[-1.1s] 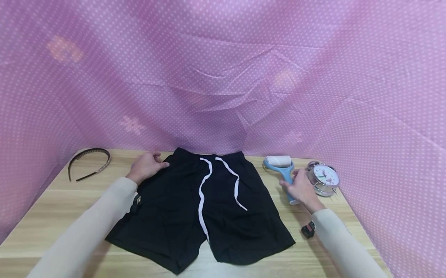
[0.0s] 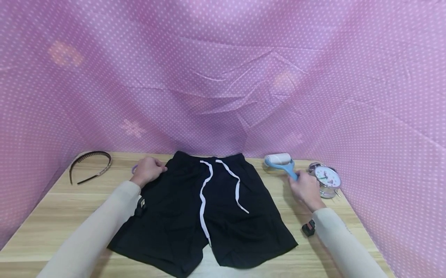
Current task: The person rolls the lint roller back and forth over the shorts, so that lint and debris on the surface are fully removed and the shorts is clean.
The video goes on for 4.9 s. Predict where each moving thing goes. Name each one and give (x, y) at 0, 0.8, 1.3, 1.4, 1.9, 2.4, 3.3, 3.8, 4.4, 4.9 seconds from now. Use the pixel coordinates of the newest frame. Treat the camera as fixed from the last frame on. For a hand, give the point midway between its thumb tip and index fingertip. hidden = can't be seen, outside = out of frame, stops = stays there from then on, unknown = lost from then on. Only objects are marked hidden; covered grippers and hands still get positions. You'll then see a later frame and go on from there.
blue lint roller with white roll: (287, 168) (257, 152) (211, 145) (204, 146) (186, 155) (185, 155) (190, 157) (193, 157) (198, 157) (202, 157)
left hand: (163, 168) (163, 169) (160, 170) (160, 171) (154, 172) (153, 172) (159, 170) stops
right hand: (289, 175) (260, 157) (215, 149) (209, 150) (190, 156) (188, 157) (194, 158) (196, 159) (201, 159) (206, 160)

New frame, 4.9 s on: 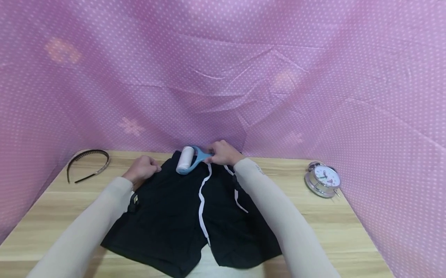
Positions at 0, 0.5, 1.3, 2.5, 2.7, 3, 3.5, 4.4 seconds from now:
blue lint roller with white roll: (201, 156) (203, 157) (212, 156) (228, 157) (229, 157) (231, 157) (240, 158) (247, 157)
right hand: (205, 160) (206, 159) (217, 159) (231, 159) (232, 160) (234, 160) (242, 159) (248, 160)

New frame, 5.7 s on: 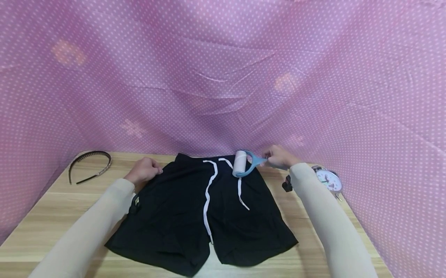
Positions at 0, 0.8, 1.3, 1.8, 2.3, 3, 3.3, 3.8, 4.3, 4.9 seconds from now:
blue lint roller with white roll: (256, 161) (263, 162) (270, 163) (282, 166) (287, 167) (293, 167) (290, 164) (249, 156) (182, 166) (162, 184)
left hand: (159, 171) (159, 171) (158, 171) (159, 170) (158, 170) (157, 175) (152, 181) (139, 195) (135, 198) (130, 200)
right hand: (258, 164) (265, 166) (272, 167) (285, 170) (291, 171) (297, 171) (293, 169) (252, 161) (188, 170) (168, 187)

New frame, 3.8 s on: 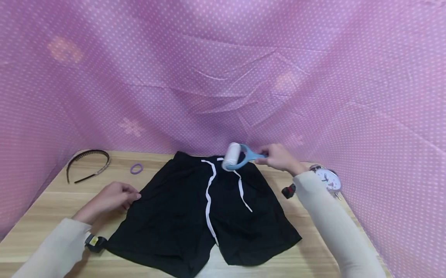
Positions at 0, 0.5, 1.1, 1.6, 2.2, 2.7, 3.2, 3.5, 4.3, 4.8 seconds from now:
blue lint roller with white roll: (249, 155) (181, 166) (161, 185) (163, 187) (172, 188) (183, 188) (188, 188) (192, 188) (200, 189) (205, 190)
left hand: (138, 195) (134, 199) (129, 200) stops
right hand: (253, 161) (188, 170) (168, 187) (170, 190) (179, 191) (188, 191) (193, 191) (197, 192) (205, 193) (210, 194)

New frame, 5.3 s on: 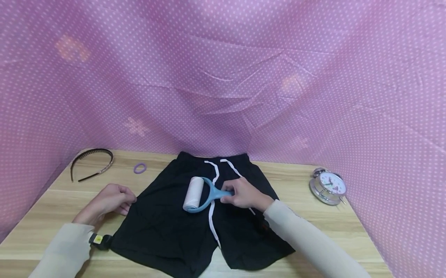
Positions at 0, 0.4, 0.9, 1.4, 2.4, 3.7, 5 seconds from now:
blue lint roller with white roll: (214, 193) (217, 195) (222, 196) (225, 197) (233, 197) (255, 193) (271, 193)
right hand: (219, 198) (222, 200) (227, 200) (230, 202) (238, 202) (259, 196) (276, 197)

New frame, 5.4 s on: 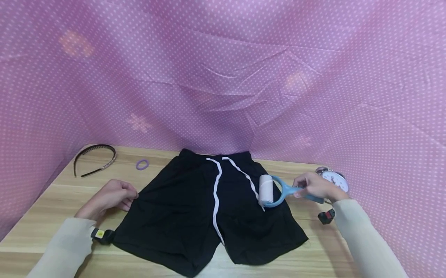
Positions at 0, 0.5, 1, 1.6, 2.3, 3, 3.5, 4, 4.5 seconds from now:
blue lint roller with white roll: (286, 190) (299, 193) (315, 198) (322, 200) (252, 159) (146, 219) (144, 228) (149, 230) (153, 229)
left hand: (134, 197) (135, 196) (135, 197) (138, 196) (124, 215) unknown
right hand: (291, 194) (304, 198) (321, 204) (329, 207) (256, 167) (155, 222) (154, 232) (157, 235) (160, 234)

